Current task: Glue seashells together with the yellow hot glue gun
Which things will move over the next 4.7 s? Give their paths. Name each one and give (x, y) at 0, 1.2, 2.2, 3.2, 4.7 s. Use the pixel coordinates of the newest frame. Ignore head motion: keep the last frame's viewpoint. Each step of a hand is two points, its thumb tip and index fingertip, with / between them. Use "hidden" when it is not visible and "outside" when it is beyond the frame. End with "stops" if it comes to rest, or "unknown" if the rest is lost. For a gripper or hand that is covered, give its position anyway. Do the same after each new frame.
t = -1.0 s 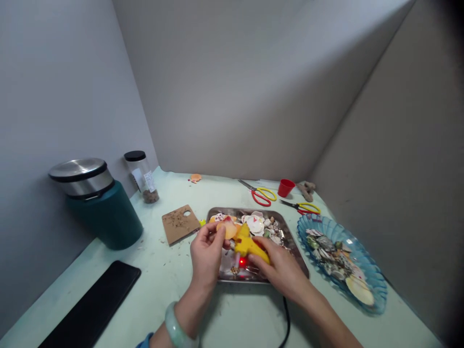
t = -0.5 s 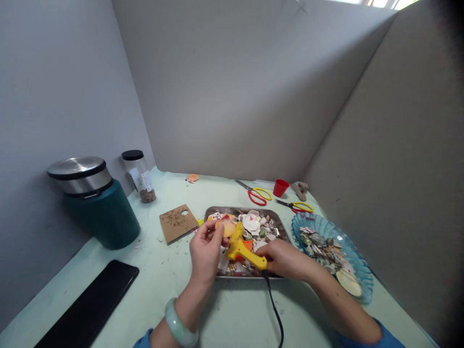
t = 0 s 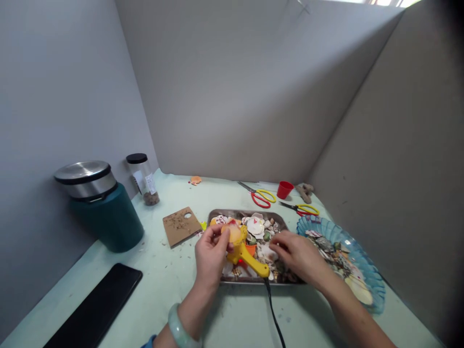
orange scallop shell: (232, 233) (242, 237) (246, 242) stops
left hand: (231, 228)/(227, 229) (244, 232)/(238, 234) (246, 235)/(240, 238) stops
right hand: (273, 243)/(272, 250) (260, 235)/(261, 239) (258, 236)/(261, 244) (258, 236)/(261, 240) (257, 238)/(263, 252)

